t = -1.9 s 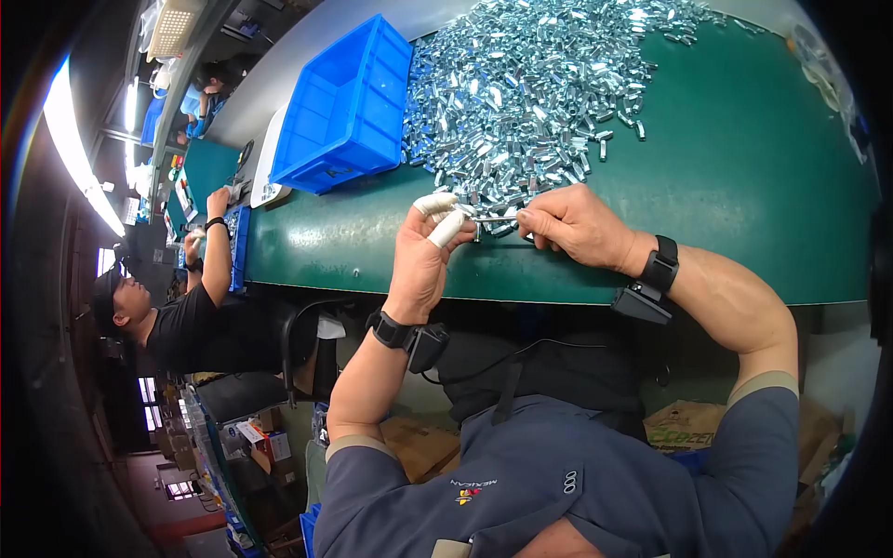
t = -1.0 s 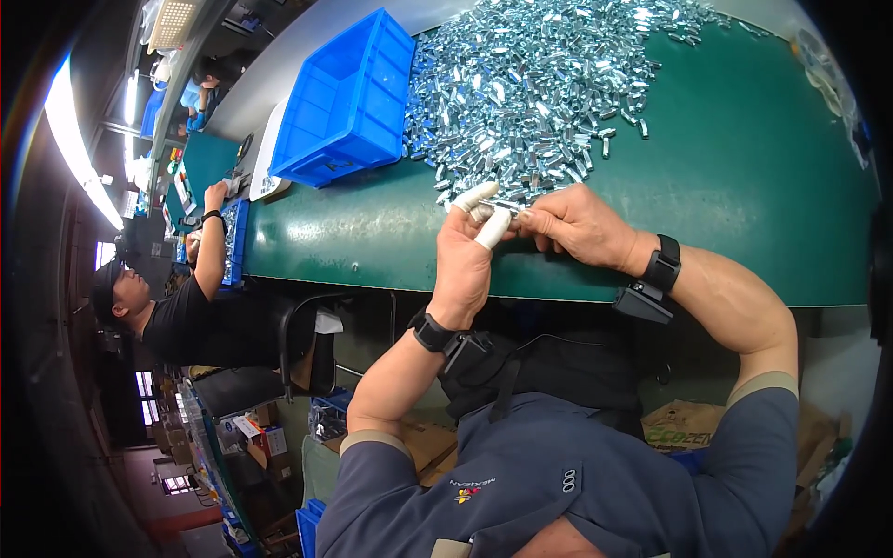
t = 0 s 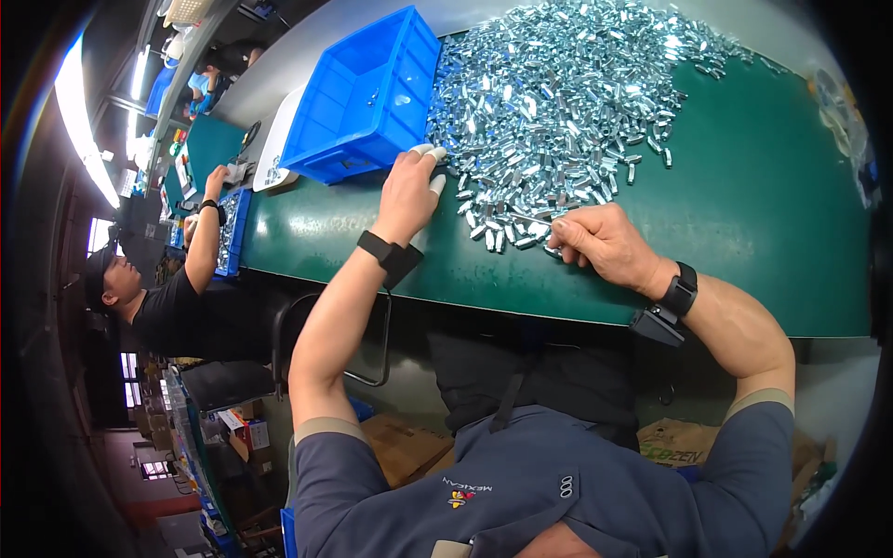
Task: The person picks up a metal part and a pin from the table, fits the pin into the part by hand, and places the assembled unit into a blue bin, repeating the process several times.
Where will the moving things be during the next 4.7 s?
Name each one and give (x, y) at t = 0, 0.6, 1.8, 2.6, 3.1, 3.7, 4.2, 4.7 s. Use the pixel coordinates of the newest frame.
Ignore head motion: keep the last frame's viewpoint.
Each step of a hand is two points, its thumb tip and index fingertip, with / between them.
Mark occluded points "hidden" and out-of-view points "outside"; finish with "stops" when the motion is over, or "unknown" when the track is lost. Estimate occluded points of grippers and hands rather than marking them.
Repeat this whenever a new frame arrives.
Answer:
thin steel pin: (533, 219) (535, 225) (536, 222) (567, 257) (572, 265) (582, 210) (572, 223) (536, 206)
small silver metal part: hidden (443, 186) (499, 218) (547, 255) (565, 264) (364, 103) hidden hidden
small silver metal part: hidden hidden hidden hidden hidden hidden (451, 193) (474, 219)
left hand: (436, 172)/(441, 148) (436, 198)/(439, 172) (492, 226)/(484, 209) (540, 265)/(537, 247) (557, 275)/(554, 257) (364, 116)/(354, 110) (445, 202)/(448, 190) (470, 225)/(467, 214)
right hand: (554, 222)/(554, 248) (563, 228)/(560, 253) (565, 221)/(562, 236) (579, 261)/(579, 269) (577, 261)/(581, 269) (608, 201)/(596, 232) (596, 218)/(590, 241) (559, 207)/(554, 225)

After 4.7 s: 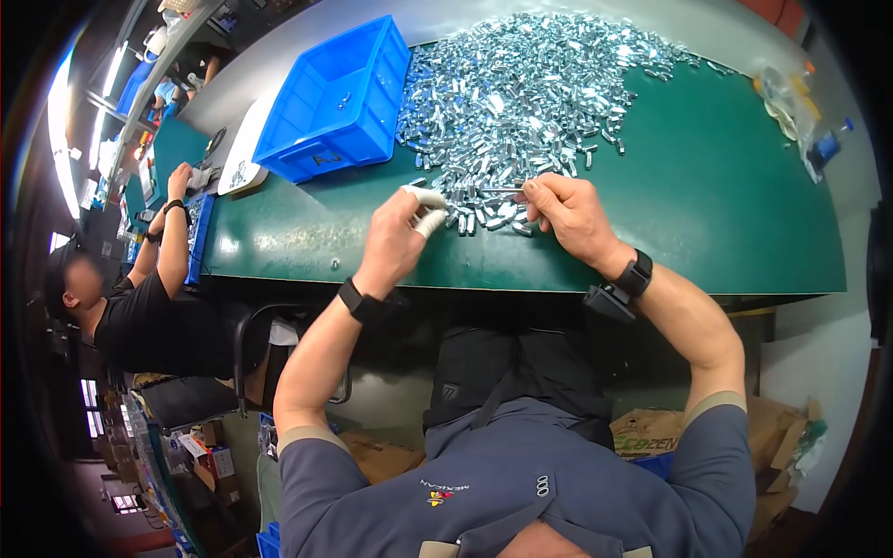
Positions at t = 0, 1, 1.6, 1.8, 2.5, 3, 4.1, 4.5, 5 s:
thin steel pin: (502, 190) (509, 217) (512, 224) (516, 224) (520, 222) (521, 219) (506, 201) (521, 197) (525, 199)
small silver metal part: (442, 206) (493, 224) (507, 224) (510, 223) (515, 224) (512, 224) hidden hidden hidden
small silver metal part: hidden hidden hidden hidden hidden hidden (431, 184) (489, 203) (515, 200)
left hand: (438, 213)/(435, 202) (488, 232)/(487, 219) (502, 234)/(502, 223) (503, 233)/(501, 221) (507, 238)/(504, 222) (507, 240)/(503, 225) (427, 192)/(428, 182) (479, 203)/(477, 191) (502, 200)/(498, 190)
right hand: (525, 188)/(520, 207) (520, 202)/(523, 227) (516, 218)/(525, 229) (516, 215)/(528, 229) (518, 211)/(524, 218) (519, 214)/(531, 226) (530, 197)/(534, 212) (541, 185)/(533, 191) (535, 189)/(534, 206)

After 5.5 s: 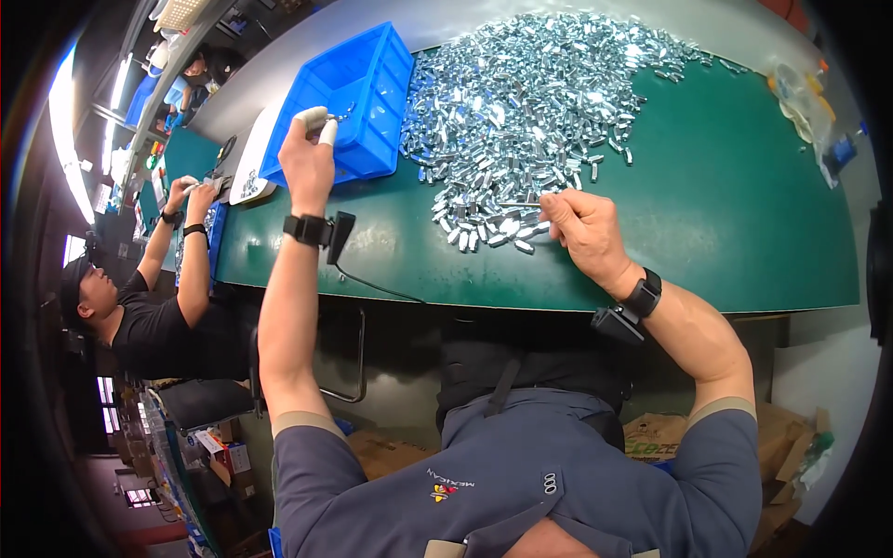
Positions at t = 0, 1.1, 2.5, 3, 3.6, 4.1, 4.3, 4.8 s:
thin steel pin: (523, 205) (507, 214) (515, 208) (510, 212) (502, 218) (502, 218) (502, 220) (516, 221)
small silver metal part: hidden hidden hidden (413, 202) (456, 221) (477, 217) (479, 220) (504, 221)
left hand: (336, 122)/(329, 112) (463, 223)/(466, 208) (418, 188)/(424, 171) (412, 211)/(418, 192) (452, 230)/(447, 215) (476, 227)/(471, 213) (475, 228)/(471, 214) (493, 231)/(491, 219)
right hand: (545, 196)/(543, 221) (531, 208)/(535, 227) (535, 202)/(538, 230) (531, 205)/(539, 234) (525, 214)/(531, 238) stops

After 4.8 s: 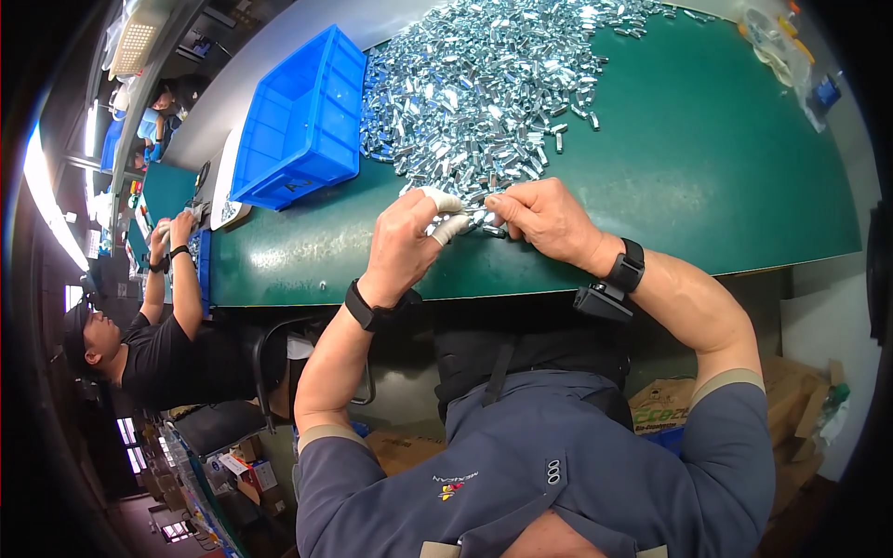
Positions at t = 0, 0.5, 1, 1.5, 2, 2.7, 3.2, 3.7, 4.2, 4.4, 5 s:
small silver metal part: (470, 208) (330, 140) hidden hidden hidden hidden hidden hidden hidden hidden hidden
small silver metal part: hidden hidden (406, 197) (446, 205) (467, 209) (310, 132) hidden hidden hidden hidden hidden
small silver metal part: hidden hidden hidden hidden hidden hidden (405, 174) (447, 209) (475, 214) (407, 176) hidden
left hand: (460, 219)/(456, 207) (332, 149)/(322, 144) (406, 204)/(396, 193) (445, 217)/(436, 205) (462, 221)/(455, 209) (317, 139)/(308, 132) (401, 184)/(400, 168) (443, 223)/(446, 204) (466, 225)/(472, 208) (396, 185)/(397, 169) (384, 194)/(390, 177)
right hand: (488, 201)/(503, 228) (498, 181)/(506, 214) (495, 187)/(507, 217) (492, 194)/(503, 221) (489, 196)/(502, 228) (497, 181)/(505, 212) (496, 185)/(505, 215) (490, 193)/(499, 219) (486, 202)/(501, 230) (496, 182)/(504, 215) (495, 185)/(504, 215)

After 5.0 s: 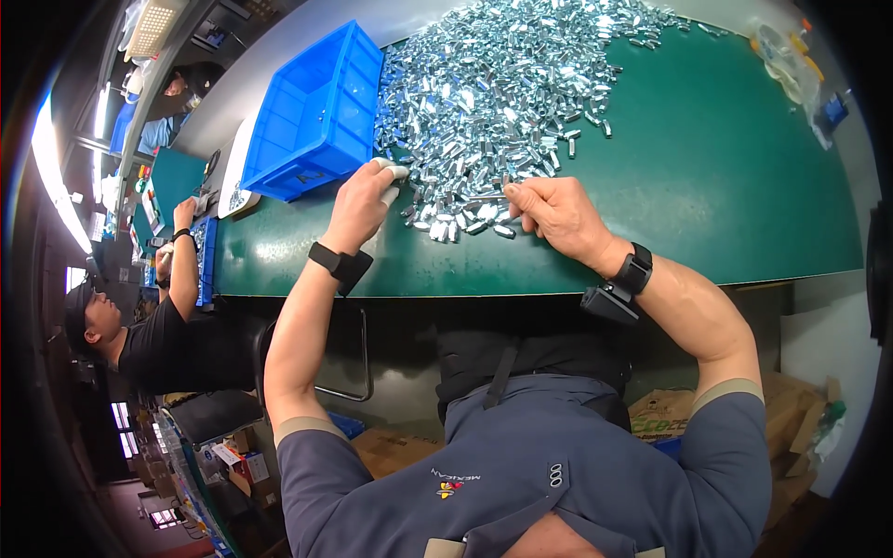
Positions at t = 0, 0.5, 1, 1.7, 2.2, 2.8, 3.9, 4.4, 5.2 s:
small silver metal part: (400, 180) (430, 197) (483, 204) (423, 177) hidden hidden hidden hidden hidden
small silver metal part: hidden hidden hidden hidden hidden (458, 192) (489, 194) (488, 198) hidden
left hand: (396, 190)/(403, 173) (423, 206)/(421, 191) (474, 216)/(475, 201) (420, 184)/(414, 173) (404, 169)/(398, 157) (450, 200)/(453, 187) (485, 205)/(483, 186) (481, 206)/(479, 192) (385, 169)/(390, 153)
right hand: (508, 186)/(515, 216) (505, 190)/(511, 218) (502, 197)/(517, 223) (511, 186)/(513, 203) (514, 186)/(511, 198) (511, 188)/(507, 197) (510, 183)/(504, 196) (509, 182)/(512, 216) (517, 169)/(519, 204)

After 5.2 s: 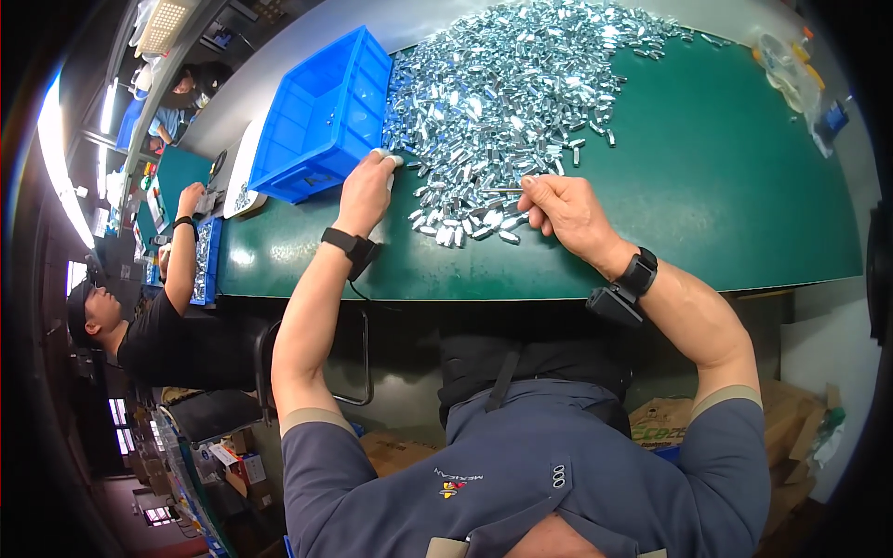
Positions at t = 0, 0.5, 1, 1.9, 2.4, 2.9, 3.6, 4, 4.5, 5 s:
thin steel pin: (505, 191) (495, 198) (495, 206) (496, 193) (496, 198) (492, 192) (498, 203) (494, 194) stops
small silver metal part: hidden (414, 201) (476, 207) (364, 139) hidden hidden hidden hidden hidden hidden
small silver metal part: hidden hidden hidden hidden hidden (446, 192) (480, 203) (469, 192) hidden hidden
left hand: (393, 174)/(398, 158) (407, 209)/(408, 197) (466, 216)/(468, 202) (363, 150)/(358, 139) (417, 178)/(419, 162) (440, 197)/(435, 188) (469, 208)/(466, 198) (459, 200)/(457, 188) (388, 156)/(383, 144) (442, 202)/(439, 187)
right hand: (523, 176)/(524, 211) (517, 189)/(519, 219) (513, 196)/(516, 219) (518, 186)/(520, 215) (518, 187)/(521, 214) (515, 187)/(517, 214) (511, 198)/(513, 224) stops

